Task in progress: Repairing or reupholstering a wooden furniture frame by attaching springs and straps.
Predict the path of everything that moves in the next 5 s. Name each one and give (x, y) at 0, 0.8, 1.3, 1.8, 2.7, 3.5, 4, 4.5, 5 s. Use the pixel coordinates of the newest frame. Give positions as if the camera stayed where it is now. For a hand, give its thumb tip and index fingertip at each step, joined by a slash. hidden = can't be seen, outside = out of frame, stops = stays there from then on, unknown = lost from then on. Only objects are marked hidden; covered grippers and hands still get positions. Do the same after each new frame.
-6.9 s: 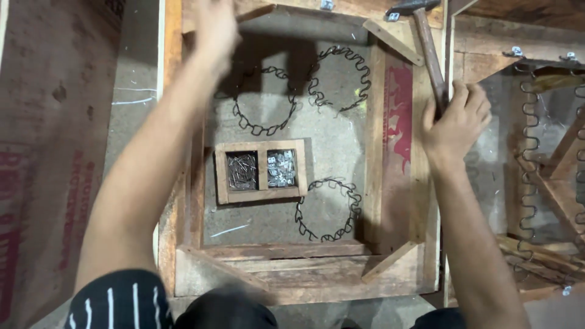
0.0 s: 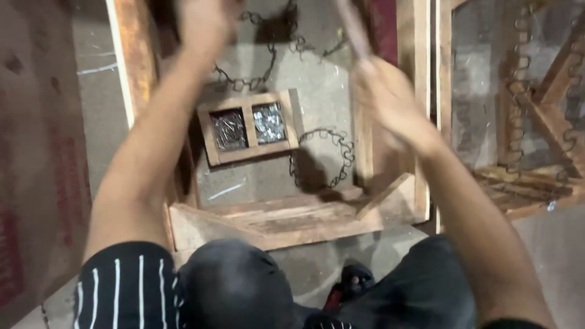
hammer with wooden handle: (353, 29) (452, 136) (461, 144) stops
small metal spring clip: hidden hidden (363, 194) (363, 198) (368, 197) (375, 198) stops
small bunch of nails: hidden hidden hidden hidden (322, 201) (348, 209) hidden hidden hidden
left hand: (247, 39)/(253, 30) (260, 109)/(253, 99) (350, 193)/(353, 194) (312, 224)/(316, 221) (326, 207)/(332, 191) (346, 201)/(348, 193) (360, 217)/(362, 214) (360, 201)/(359, 192) (369, 203)/(373, 195)
right hand: (366, 58)/(358, 73) (455, 184)/(466, 172) (373, 210)/(378, 185) (365, 209)/(364, 185) (372, 198)/(374, 185) (352, 219)/(354, 214) (369, 227)/(369, 226) (373, 202)/(376, 185) (372, 201)/(376, 184)

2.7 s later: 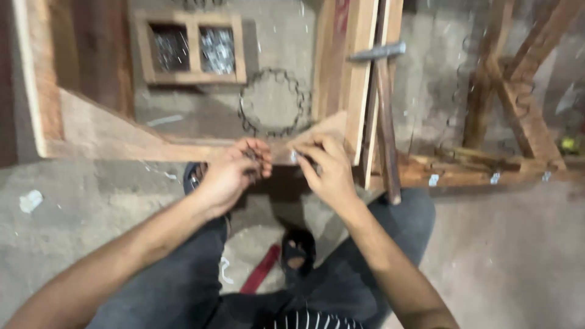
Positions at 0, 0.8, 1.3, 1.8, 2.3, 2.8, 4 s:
small bunch of nails: (252, 157) (274, 167) hidden hidden hidden hidden hidden
left hand: (256, 164)/(263, 149) (274, 160)/(276, 151) (286, 178)/(290, 175) (286, 160)/(288, 152) (294, 162)/(298, 154) stops
right hand: (298, 158)/(299, 144) (276, 176)/(280, 172) (296, 190)/(298, 189) (301, 165)/(304, 147) (301, 165)/(305, 148) (304, 164)/(305, 146) (305, 166)/(312, 154)

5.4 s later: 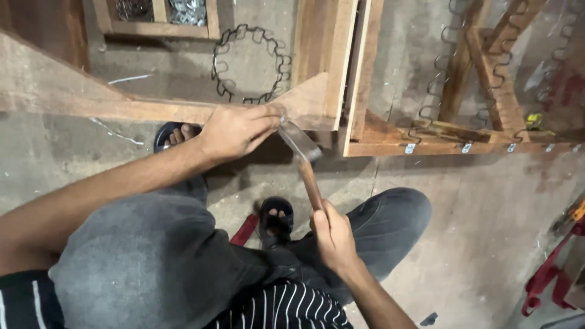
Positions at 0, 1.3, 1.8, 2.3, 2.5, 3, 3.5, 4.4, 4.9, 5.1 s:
hammer with wooden handle: (309, 178) (308, 172) (350, 236) (326, 202) (311, 194) (303, 185) (347, 160) (363, 90) (370, 66) (356, 73)
small metal spring clip: (283, 120) hidden (275, 93) stops
small metal spring clip: hidden hidden hidden hidden hidden hidden hidden hidden (202, 53) (201, 100)
left hand: (273, 129)/(277, 120) (262, 129)/(275, 107) (260, 133)/(273, 109) (258, 135)/(277, 109) (258, 134)/(273, 111) (257, 135)/(275, 107) (260, 130)/(283, 106) (189, 15)/(187, 8) (190, 55)/(188, 45) (193, 97)/(193, 90)
right hand: (318, 212)/(313, 216) (318, 203)/(313, 215) (323, 233)/(319, 227) (325, 225)/(315, 226) (310, 209)/(305, 215) (307, 207)/(300, 215) (343, 186)/(335, 193) (351, 113)/(364, 111) (361, 92)/(377, 83) (352, 101)/(368, 87)

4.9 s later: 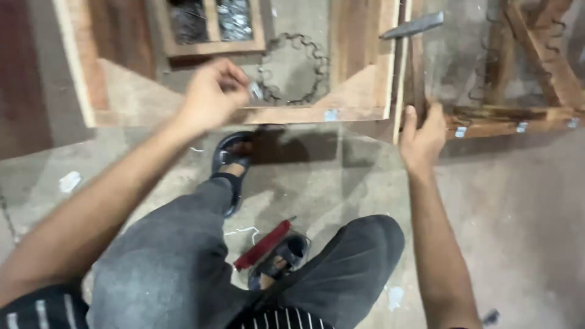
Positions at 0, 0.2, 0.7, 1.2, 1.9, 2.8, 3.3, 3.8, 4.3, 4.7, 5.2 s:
hammer with wooden handle: (418, 82) (406, 94) (404, 120) (404, 120) (404, 120) (404, 120) (404, 120) (404, 120) (403, 108) (316, 200) (281, 200)
small metal spring clip: (255, 90) (258, 133) (265, 134) (261, 123) (259, 130) (259, 130) (263, 124) (264, 125) (261, 126) stops
left hand: (245, 94)/(243, 85) (251, 132)/(250, 125) (255, 137)/(255, 132) (242, 156)/(249, 152) (243, 160)/(249, 151) (247, 142)/(250, 133) (255, 134)/(259, 125) (259, 136)/(261, 126) (255, 137)/(258, 131) (255, 140)/(258, 135) (255, 141)/(253, 136)
right hand: (408, 108)/(424, 97) (400, 119)/(418, 104) (271, 133)/(267, 119) (265, 130)/(266, 112) (240, 179)/(246, 173) (266, 145)/(274, 126) (269, 134)/(268, 118) (269, 134)/(269, 114) (399, 118)/(421, 104) (321, 208)/(318, 212) (287, 210)/(283, 210)

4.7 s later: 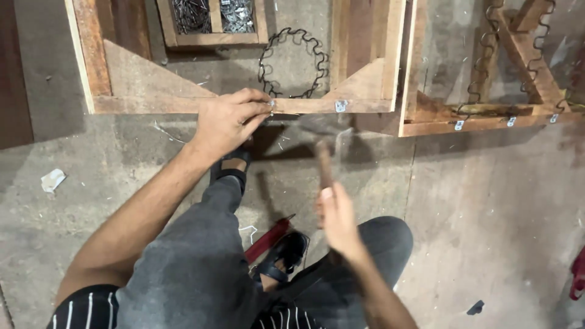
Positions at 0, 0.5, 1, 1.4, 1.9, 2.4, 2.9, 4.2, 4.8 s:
hammer with wooden handle: (325, 178) (294, 174) (347, 184) (334, 198) (292, 173) (282, 166) (313, 171) (268, 196) (268, 196)
small metal spring clip: hidden hidden hidden hidden hidden hidden hidden (194, 120) (178, 108)
left hand: (265, 117)/(268, 111) (265, 118)/(263, 112) (245, 115)/(247, 103) (246, 113)/(247, 103) (249, 115)/(247, 108) (249, 120)/(254, 110) (225, 9)/(230, 5) (187, 123)/(187, 126) (163, 132)/(174, 135)
right hand: (328, 190)/(324, 194) (298, 188)/(292, 190) (321, 197)/(304, 199) (309, 199)/(306, 197) (290, 187)/(286, 188) (287, 186)/(285, 187) (311, 183)/(316, 185) (200, 131)/(192, 107) (183, 113)/(184, 98)

